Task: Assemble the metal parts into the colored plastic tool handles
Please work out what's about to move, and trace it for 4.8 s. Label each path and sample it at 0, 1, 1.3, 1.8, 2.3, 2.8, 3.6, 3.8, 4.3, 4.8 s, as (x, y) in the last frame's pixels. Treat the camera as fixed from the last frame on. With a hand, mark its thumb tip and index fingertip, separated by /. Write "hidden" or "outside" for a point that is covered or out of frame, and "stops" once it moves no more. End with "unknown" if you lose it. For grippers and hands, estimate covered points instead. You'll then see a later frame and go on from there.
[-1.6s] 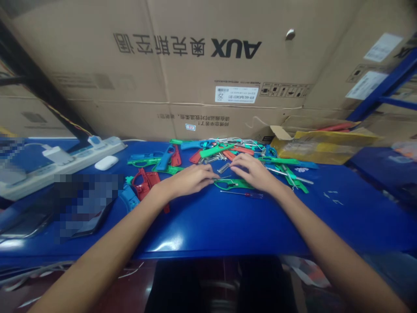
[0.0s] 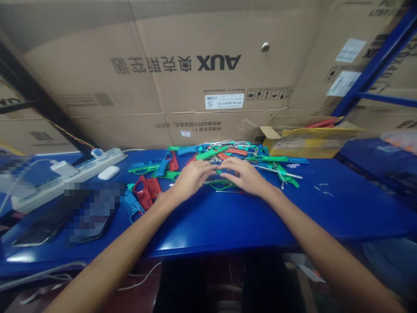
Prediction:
small green plastic trigger: (219, 171) (220, 180) (221, 181) (223, 181) (223, 181) (223, 182) (223, 182) (223, 182) (221, 182) (218, 182)
left hand: (216, 172)/(220, 169) (216, 178)/(219, 178) (216, 178)/(218, 179) (216, 181)/(216, 181) (217, 181)/(216, 183) (218, 181)/(214, 181) (220, 181)/(216, 182) (219, 183)/(216, 183) (216, 181)/(216, 181) (212, 183)/(215, 182)
right hand: (222, 174)/(216, 170) (228, 184)/(227, 180) (228, 183)/(228, 181) (227, 183)/(227, 181) (227, 183)/(228, 181) (227, 183)/(228, 181) (228, 184)/(228, 182) (228, 183)/(229, 182) (226, 189)/(222, 188) (225, 190)/(220, 189)

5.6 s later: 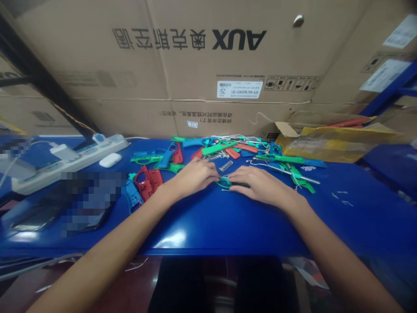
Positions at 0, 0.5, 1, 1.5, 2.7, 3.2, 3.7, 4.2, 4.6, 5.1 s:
small silver metal mechanism: hidden hidden hidden hidden hidden (215, 160) (217, 161) (219, 162) (221, 162) (225, 162)
left hand: (218, 179)/(218, 183) (218, 178)/(218, 180) (217, 178)/(218, 181) (216, 176)/(219, 168) (207, 159)/(206, 158) (224, 165)/(226, 162) (219, 162)/(218, 163) (222, 165)/(222, 166) (225, 168)/(224, 168) (223, 165)/(223, 162)
right hand: (231, 189)/(225, 185) (233, 188)/(227, 186) (232, 189)/(228, 185) (231, 180)/(228, 182) (234, 165)/(229, 165) (228, 170)/(224, 167) (308, 163)/(313, 167) (304, 163)/(307, 166) (250, 151)/(250, 150) (231, 163)/(231, 163)

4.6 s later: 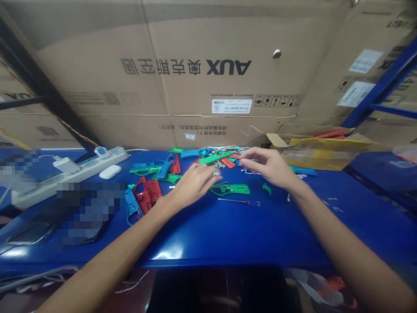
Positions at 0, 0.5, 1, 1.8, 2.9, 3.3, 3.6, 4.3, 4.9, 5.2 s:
small silver metal mechanism: (216, 172) (220, 172) (219, 170) (220, 171) (221, 171) (221, 169) (222, 166) (221, 170) (239, 168) (234, 184)
left hand: (220, 178)/(220, 178) (218, 174)/(219, 172) (215, 172)/(218, 169) (216, 173)/(219, 170) (211, 174)/(222, 166) (211, 172)/(221, 161) (217, 173)/(220, 161) (222, 175)/(221, 171) (228, 181)/(223, 184) (227, 182)/(224, 186)
right hand: (242, 161)/(242, 161) (225, 172)/(226, 172) (224, 169)/(223, 173) (222, 170)/(223, 175) (223, 174)/(223, 176) (225, 170)/(224, 173) (228, 166)/(226, 170) (223, 177)/(218, 171) (239, 172)/(239, 171) (236, 189)/(235, 187)

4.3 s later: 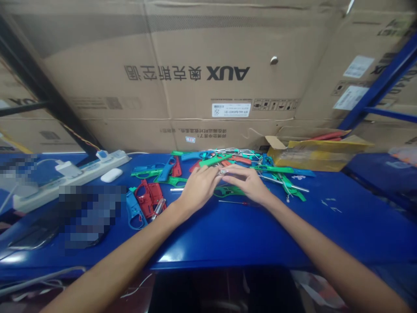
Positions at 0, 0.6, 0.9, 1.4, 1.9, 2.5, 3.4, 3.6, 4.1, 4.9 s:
small silver metal mechanism: (222, 172) (240, 170) (235, 185) (232, 187) (232, 186) stops
left hand: (222, 177)/(222, 173) (228, 183)/(223, 186) (227, 184)/(224, 188) stops
right hand: (224, 179)/(219, 173) (239, 174)/(239, 173) (237, 191)/(235, 188) (234, 190)/(232, 189) (233, 190)/(233, 187) (233, 190)/(233, 187) (233, 189)/(233, 187) stops

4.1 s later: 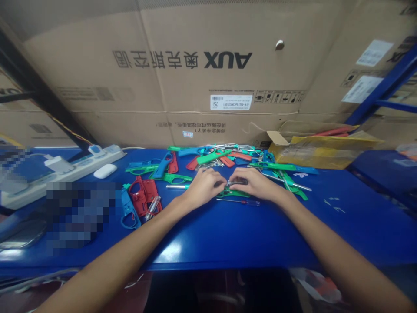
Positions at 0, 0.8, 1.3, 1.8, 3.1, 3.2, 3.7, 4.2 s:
green handle shell with metal rod: (227, 192) (227, 192) (228, 193) (224, 191) (228, 190) (229, 188) (230, 183) (230, 182)
small silver metal mechanism: (228, 184) (227, 182) (226, 183) (230, 188) (236, 188) (237, 186) (238, 182) hidden
left hand: (226, 184)/(226, 186) (224, 182)/(225, 184) (223, 180)/(224, 184) (214, 194)/(215, 189) (215, 190)/(218, 190) (216, 188)/(218, 188) (218, 184)/(217, 184) (219, 186)/(218, 184)
right hand: (229, 188)/(230, 186) (228, 186)/(228, 184) (228, 186)/(228, 183) (231, 190)/(232, 188) (241, 189)/(236, 190) (241, 188)/(237, 187) (243, 185)/(241, 185) (242, 182)/(233, 180)

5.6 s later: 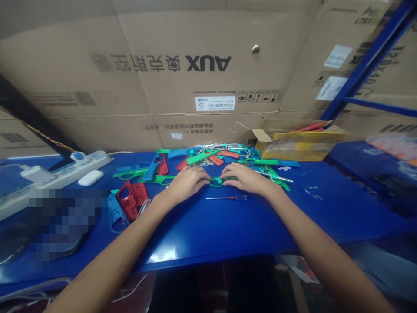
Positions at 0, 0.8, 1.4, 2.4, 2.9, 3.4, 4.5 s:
green handle shell with metal rod: (219, 183) (216, 184) (216, 186) (223, 187) (226, 188) stops
green handle cover half: (268, 162) (268, 162) (268, 162) (268, 162) (265, 140) (248, 127) (255, 137)
left hand: (209, 181)/(211, 181) (204, 183)/(204, 183) (203, 183)/(203, 186) (243, 168)/(244, 163) (251, 152)/(252, 150) (250, 138)/(246, 142) (255, 148)/(251, 155)

